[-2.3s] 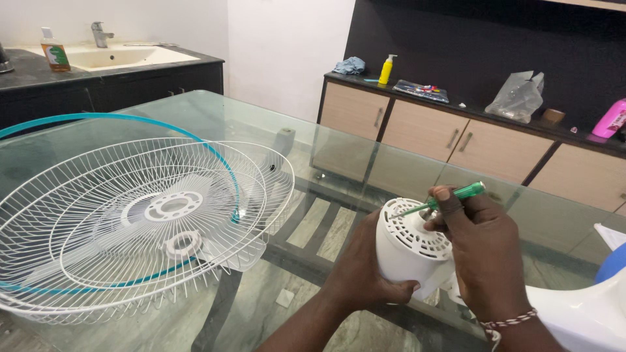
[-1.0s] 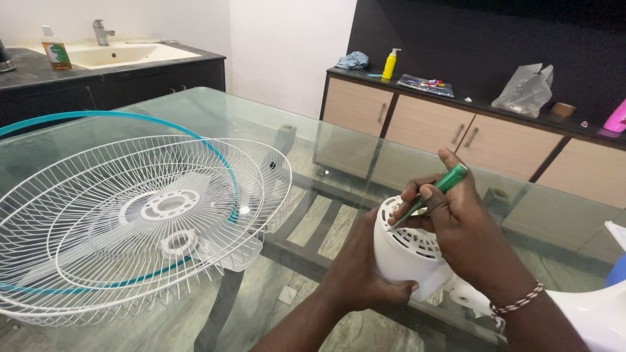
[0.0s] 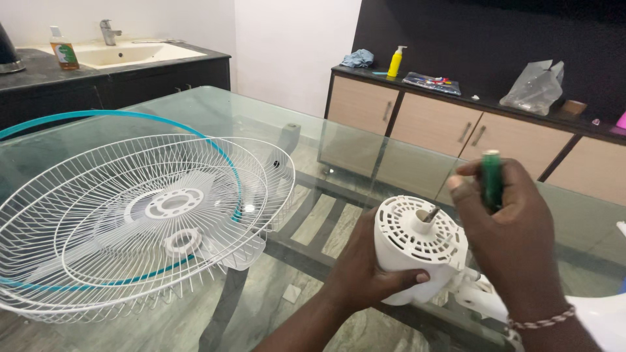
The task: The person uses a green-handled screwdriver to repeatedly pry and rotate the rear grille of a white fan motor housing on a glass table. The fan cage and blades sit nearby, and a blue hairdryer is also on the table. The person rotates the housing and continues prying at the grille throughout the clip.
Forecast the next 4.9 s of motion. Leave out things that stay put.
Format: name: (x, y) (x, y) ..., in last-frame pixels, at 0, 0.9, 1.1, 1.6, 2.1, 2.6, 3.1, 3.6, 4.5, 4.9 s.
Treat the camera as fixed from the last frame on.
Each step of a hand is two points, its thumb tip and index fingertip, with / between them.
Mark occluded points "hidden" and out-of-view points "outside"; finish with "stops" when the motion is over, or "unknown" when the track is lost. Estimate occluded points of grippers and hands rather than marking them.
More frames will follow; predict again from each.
green-handled screwdriver: (491, 186) (460, 225) (448, 236) (446, 222) (439, 213) (427, 231) (413, 290) (414, 304) (428, 318) (441, 317)
white table fan body with blue base: (418, 249) (410, 252) (412, 252) (408, 253) (406, 251) (395, 254) (418, 245) (418, 251) (422, 259) (422, 259)
left hand: (426, 279)/(399, 206) (425, 278)/(396, 210) (427, 282)/(393, 210) (431, 282)/(392, 212) (425, 284)/(386, 212) (421, 279)/(387, 214) (414, 268)/(382, 212) (405, 264)/(381, 213) (408, 280)/(383, 215) (413, 262)/(389, 212)
right hand: (458, 185)/(470, 181) (441, 219)/(437, 210) (425, 230)/(428, 224) (421, 210)/(425, 215) (421, 199)/(418, 224) (391, 226)/(408, 231) (385, 277)/(397, 258) (391, 292)/(397, 268) (402, 307)/(412, 280) (417, 302)/(420, 279)

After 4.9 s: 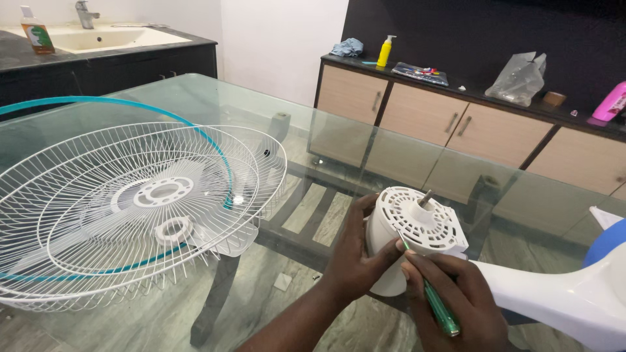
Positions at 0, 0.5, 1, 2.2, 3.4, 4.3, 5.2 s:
green-handled screwdriver: (430, 292) (452, 293) (475, 237) (435, 296) (434, 176) (428, 171) (393, 188)
left hand: (404, 242)/(381, 196) (413, 246)/(385, 197) (409, 249)/(384, 199) (406, 247)/(381, 198) (420, 258)/(384, 190) (405, 243)/(379, 188) (403, 248)/(383, 190)
right hand: (407, 280)/(410, 258) (428, 274)/(430, 258) (448, 230)/(442, 230) (413, 282)/(417, 261) (434, 163)/(431, 180) (405, 177)/(416, 181) (401, 170)/(401, 183)

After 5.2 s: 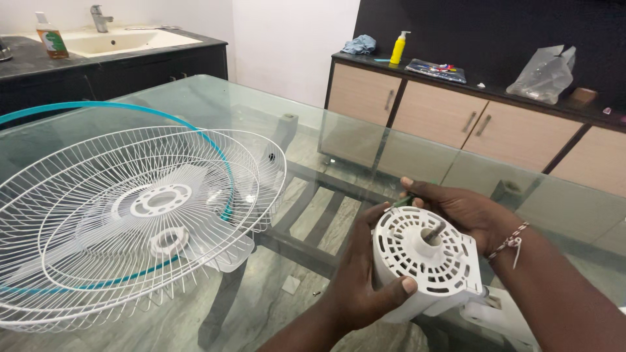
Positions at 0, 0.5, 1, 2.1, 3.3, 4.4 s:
green-handled screwdriver: (403, 201) (466, 188) (499, 212) (488, 225) (527, 247) (545, 311)
left hand: (411, 280)/(390, 207) (408, 278)/(392, 206) (406, 272)/(390, 206) (403, 272)/(389, 207) (405, 274)/(391, 209) (401, 266)/(386, 205)
right hand: (411, 181)/(412, 196) (467, 168)/(467, 186) (498, 191)/(496, 210) (486, 201)/(490, 222) (515, 274)/(505, 267) (535, 318)/(523, 302)

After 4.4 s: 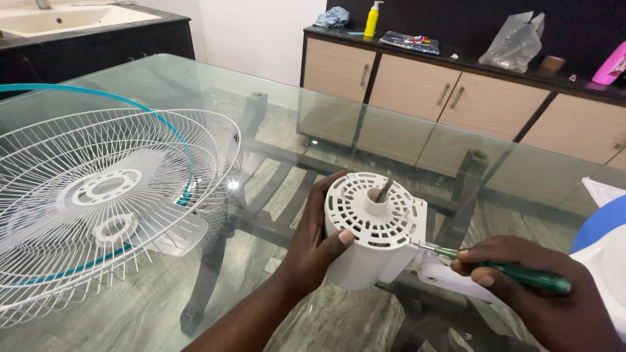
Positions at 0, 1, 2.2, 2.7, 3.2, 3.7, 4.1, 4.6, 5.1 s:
green-handled screwdriver: (494, 266) (410, 182) (408, 185) (413, 184) (413, 180) (415, 179) (394, 160) (399, 184) (414, 190)
white table fan body with blue base: (372, 230) (371, 231) (368, 237) (369, 239) (367, 236) (366, 237) (372, 245) stops
left hand: (351, 233)/(343, 176) (384, 261)/(357, 177) (371, 246)/(351, 186) (364, 242)/(343, 182) (346, 230)/(340, 180) (340, 222)/(344, 177) (354, 226)/(348, 177) (323, 205)/(341, 179) (352, 224)/(370, 190)
right hand: (484, 273)/(475, 260) (376, 192)/(379, 187) (382, 184)/(376, 185) (386, 182)/(376, 183) (390, 176)/(380, 178) (391, 176)/(379, 176) (358, 205)/(381, 170) (344, 232)/(385, 170) (370, 238)/(394, 180)

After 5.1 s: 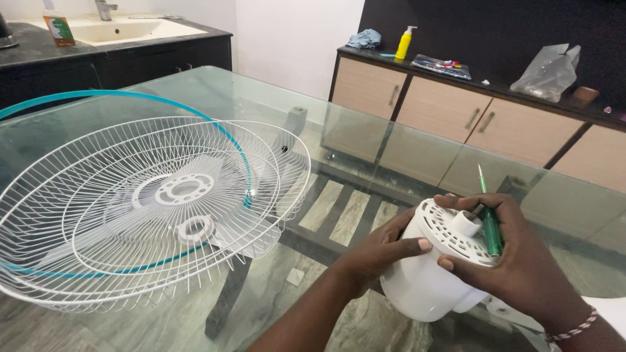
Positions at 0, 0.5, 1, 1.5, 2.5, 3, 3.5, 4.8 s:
green-handled screwdriver: (488, 217) (493, 223) (496, 202) (458, 213) (453, 234) (476, 234) (479, 264) (410, 208)
white table fan body with blue base: (435, 266) (444, 271) (446, 276) (443, 283) (432, 284) (438, 283) (434, 283) (445, 291)
left hand: (427, 244)/(432, 213) (438, 244)/(433, 217) (445, 235)/(432, 221) (462, 256)/(444, 254) (441, 241)/(422, 256) (444, 246)/(429, 248) (438, 240)/(430, 257) (443, 258)/(423, 247)
right hand: (441, 260)/(463, 206) (449, 257)/(471, 212) (450, 241)/(460, 215) (452, 216)/(452, 226) (458, 270)/(447, 238) (448, 233)/(450, 226) (463, 271)/(449, 237) (400, 220)/(408, 226)

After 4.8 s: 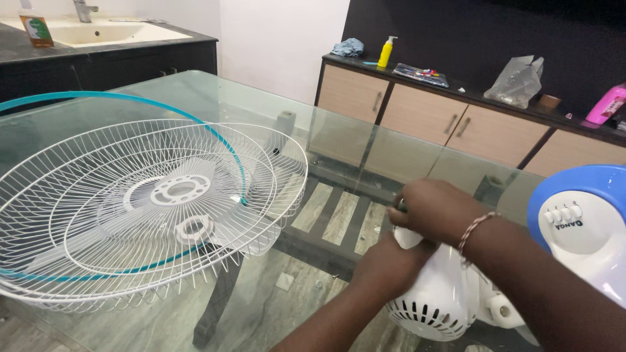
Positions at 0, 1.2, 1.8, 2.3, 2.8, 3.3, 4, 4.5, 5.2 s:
green-handled screwdriver: (400, 204) (429, 234) (479, 218) (490, 265) (488, 294) (503, 279) (560, 312) (520, 281) (529, 284)
white table fan body with blue base: (434, 282) (424, 283) (430, 275) (430, 273) (425, 276) (422, 274) (449, 278) (461, 291) (461, 306)
left hand: (432, 250)/(412, 242) (427, 240)/(415, 243) (433, 239)/(416, 248) (430, 236)/(414, 254) (427, 240)/(407, 256) (420, 237)/(401, 259) (454, 292)/(422, 221) (456, 340)/(436, 234) (483, 320)/(447, 263)
right hand: (392, 215)/(399, 221) (413, 236)/(411, 224) (452, 212)/(451, 218) (467, 259)/(466, 233) (474, 283)/(472, 257) (486, 275)/(477, 252) (604, 295)/(551, 297) (510, 275)/(485, 250) (506, 281)/(501, 259)

